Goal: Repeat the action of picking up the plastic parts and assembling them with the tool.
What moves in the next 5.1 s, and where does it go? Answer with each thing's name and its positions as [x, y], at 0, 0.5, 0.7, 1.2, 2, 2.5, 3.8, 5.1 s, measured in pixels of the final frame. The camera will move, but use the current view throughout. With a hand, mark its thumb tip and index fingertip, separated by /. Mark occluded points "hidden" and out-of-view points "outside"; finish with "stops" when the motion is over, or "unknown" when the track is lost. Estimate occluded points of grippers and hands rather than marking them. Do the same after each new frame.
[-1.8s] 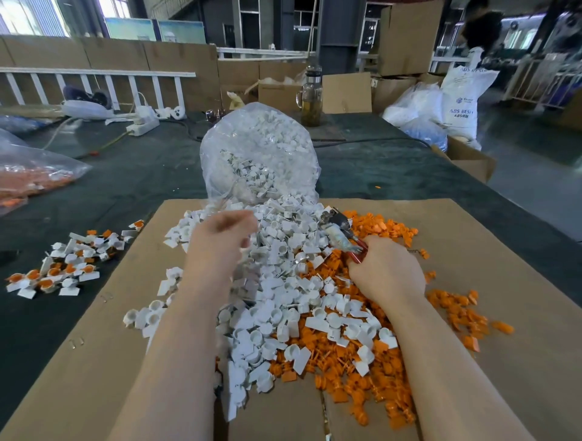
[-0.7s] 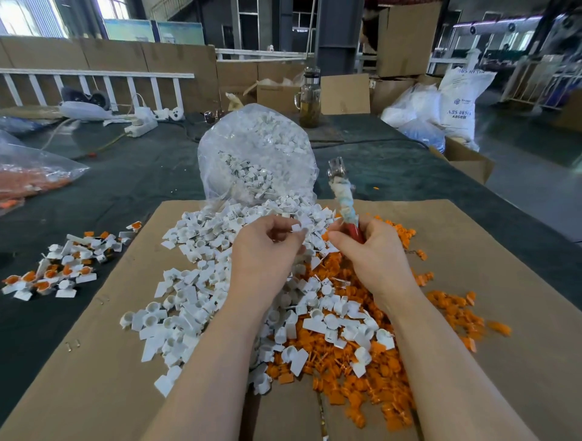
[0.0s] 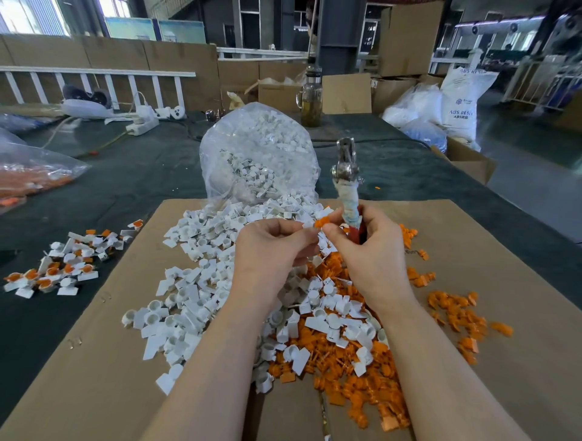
red-handled pliers wrapped in tape: [348, 193] [345, 193] [339, 194] [327, 197] [324, 220] [317, 232] [354, 225] [336, 228]
white plastic part: [307, 225] [313, 221] [313, 222] [313, 224] [286, 211] [280, 209] [113, 256] hidden
orange plastic part: [322, 222] [324, 220] [324, 222] [321, 222] [293, 210] [286, 208] [117, 258] hidden
left hand: [315, 230]/[310, 232] [321, 227]/[314, 228] [321, 227]/[313, 228] [323, 224]/[315, 232] [287, 210]/[285, 215] [281, 210]/[281, 211] [145, 248]/[144, 228] [285, 226]/[285, 221]
right hand: [324, 223]/[330, 212] [324, 222]/[331, 210] [323, 224]/[330, 210] [324, 230]/[325, 213] [319, 259]/[321, 250] [321, 269]/[315, 263] [354, 246]/[364, 258] [342, 247]/[349, 256]

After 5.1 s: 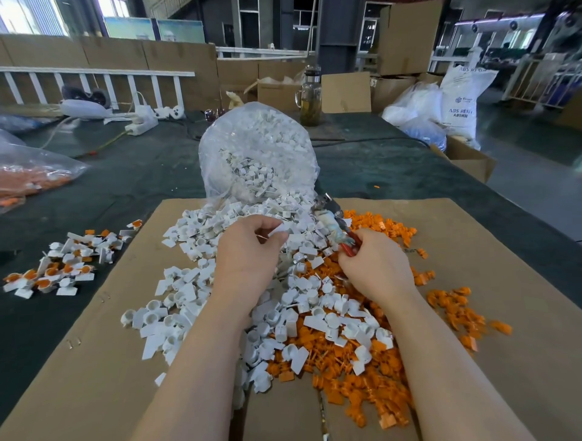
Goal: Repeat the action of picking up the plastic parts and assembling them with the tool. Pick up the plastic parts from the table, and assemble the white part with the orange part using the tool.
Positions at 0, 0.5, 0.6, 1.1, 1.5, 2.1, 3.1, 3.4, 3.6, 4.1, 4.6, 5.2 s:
red-handled pliers wrapped in tape: [335, 227] [317, 238] [317, 238] [337, 202] [325, 201] [327, 201] [404, 203] [438, 216] [415, 214] [342, 239] [334, 242] [348, 196]
white plastic part: [280, 229] [280, 226] [282, 226] [291, 227] [300, 227] [308, 225] [290, 222] [285, 220] [286, 220] [287, 221] [288, 222] [295, 224]
orange plastic part: hidden hidden hidden [325, 235] [313, 228] [316, 225] hidden hidden hidden hidden hidden hidden
left hand: [284, 226]/[284, 221] [279, 226]/[278, 222] [281, 227]/[280, 223] [295, 232]/[291, 229] [303, 232]/[301, 233] [311, 226]/[311, 228] [292, 224]/[290, 225] [289, 224]/[286, 223] [289, 224]/[285, 222] [290, 223]/[286, 222] [291, 223]/[286, 222] [297, 229]/[295, 227]
right hand: [341, 247]/[348, 255] [324, 255]/[334, 266] [327, 255]/[335, 266] [330, 229]/[336, 239] [315, 227]/[319, 226] [316, 227]/[324, 225] [397, 231]/[398, 238] [428, 245]/[442, 251] [411, 240]/[418, 246] [352, 254]/[354, 254] [343, 256]/[347, 253] [327, 223]/[325, 221]

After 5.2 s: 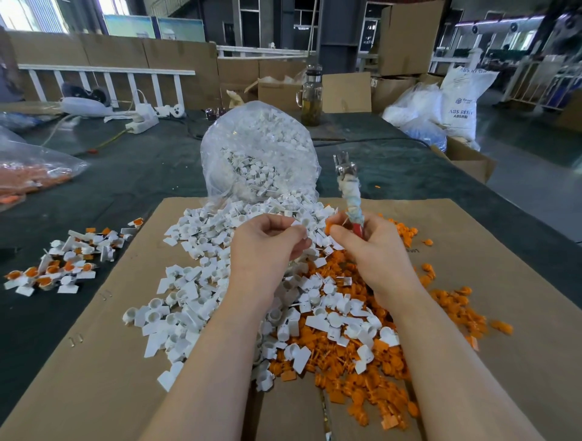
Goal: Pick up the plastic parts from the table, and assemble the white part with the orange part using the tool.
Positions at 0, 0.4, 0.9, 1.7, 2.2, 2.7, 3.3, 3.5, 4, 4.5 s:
red-handled pliers wrapped in tape: [351, 195] [347, 193] [347, 192] [336, 195] [324, 199] [333, 213] [323, 232] [320, 231] [319, 223] [356, 214]
white plastic part: [298, 224] [304, 225] [307, 222] [311, 220] [308, 221] [291, 214] [287, 210] [284, 209] [235, 203] hidden
orange plastic part: [328, 228] [319, 230] [318, 221] [321, 219] [317, 221] [298, 214] [293, 211] [291, 208] [227, 195] [126, 247]
left hand: [300, 229]/[298, 226] [306, 233]/[304, 231] [312, 228]/[309, 227] [315, 224]/[313, 221] [313, 222]/[310, 222] [294, 214]/[290, 215] [287, 212]/[286, 211] [287, 211]/[286, 210] [233, 202]/[234, 200] [136, 250]/[140, 235]
right hand: [330, 223]/[328, 221] [319, 226]/[323, 226] [321, 220]/[324, 214] [320, 223]/[328, 215] [319, 229]/[320, 219] [326, 250]/[326, 244] [328, 268]/[319, 258] [330, 264]/[321, 267] [322, 253]/[322, 254] [356, 238]/[358, 247]

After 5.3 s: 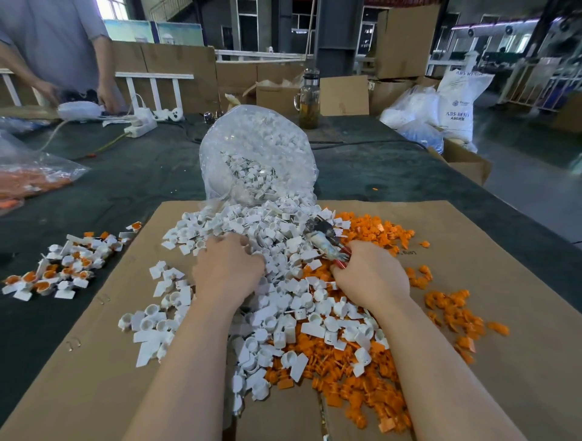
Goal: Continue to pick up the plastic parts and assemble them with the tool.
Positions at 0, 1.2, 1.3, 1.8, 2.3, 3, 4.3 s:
red-handled pliers wrapped in tape: [327, 243] [332, 209] [331, 207] [327, 210] [338, 201] [337, 197] [324, 202]
white plastic part: hidden [291, 230] [293, 232] [282, 230] [290, 224] [304, 227] [303, 225]
orange plastic part: hidden [320, 238] [318, 235] [319, 234] [318, 231] [316, 223] [314, 224]
left hand: [259, 256]/[252, 243] [283, 230]/[287, 220] [284, 231]/[289, 223] [293, 223]/[289, 211] [293, 225]/[291, 219] [315, 233]/[307, 232] [310, 227]/[304, 232]
right hand: [332, 261]/[341, 262] [322, 230]/[326, 239] [318, 230]/[324, 235] [317, 234]/[318, 228] [318, 227]/[319, 223] [316, 223]/[322, 217] [315, 232]/[317, 225]

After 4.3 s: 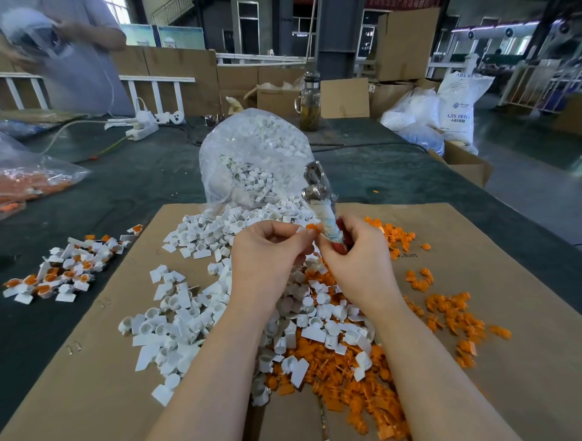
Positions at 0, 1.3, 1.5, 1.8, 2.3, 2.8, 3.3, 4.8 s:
red-handled pliers wrapped in tape: [324, 206] [318, 239] [316, 238] [315, 237] [328, 229] [353, 233] [333, 249] [362, 195]
white plastic part: [303, 228] [283, 219] [282, 219] [270, 213] [135, 247] [133, 262] stops
orange plastic part: [314, 227] [288, 219] [288, 219] [271, 211] [128, 247] [127, 255] [127, 264] [127, 264]
left hand: [310, 231]/[305, 235] [284, 222]/[284, 220] [284, 222]/[282, 221] [268, 216]/[268, 215] [136, 257]/[142, 246] [203, 221]/[201, 216] [264, 258]/[258, 244] [313, 231]/[312, 236]
right hand: [316, 235]/[317, 228] [328, 272]/[313, 268] [322, 268]/[315, 272] [316, 264]/[314, 263] [328, 254]/[334, 258] [355, 251]/[365, 258] [335, 268]/[346, 266] [325, 222]/[338, 231]

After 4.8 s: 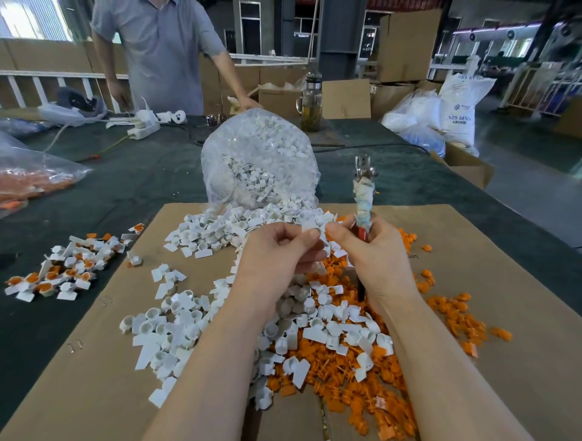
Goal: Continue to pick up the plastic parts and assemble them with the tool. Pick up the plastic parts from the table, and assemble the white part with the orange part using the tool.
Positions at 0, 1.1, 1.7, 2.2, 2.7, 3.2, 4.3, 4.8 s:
red-handled pliers wrapped in tape: [364, 196] [335, 207] [348, 201] [342, 203] [338, 206] [329, 207] [326, 215] [325, 214]
white plastic part: [310, 227] [292, 222] [303, 228] [307, 227] [312, 226] [309, 227] [305, 233] [303, 232]
orange plastic part: hidden [323, 236] [320, 228] [318, 225] [322, 226] [319, 227] [315, 234] [313, 234]
left hand: [315, 231]/[313, 236] [299, 225]/[292, 226] [307, 231]/[303, 233] [314, 234]/[308, 231] [318, 230]/[313, 230] [316, 228]/[311, 229] [308, 228]/[303, 233] [307, 230]/[304, 234]
right hand: [327, 223]/[340, 232] [318, 233]/[323, 230] [322, 227]/[323, 224] [319, 225]/[323, 222] [320, 226]/[330, 227] [320, 235]/[322, 228] [310, 236]/[317, 227] [313, 235]/[317, 235]

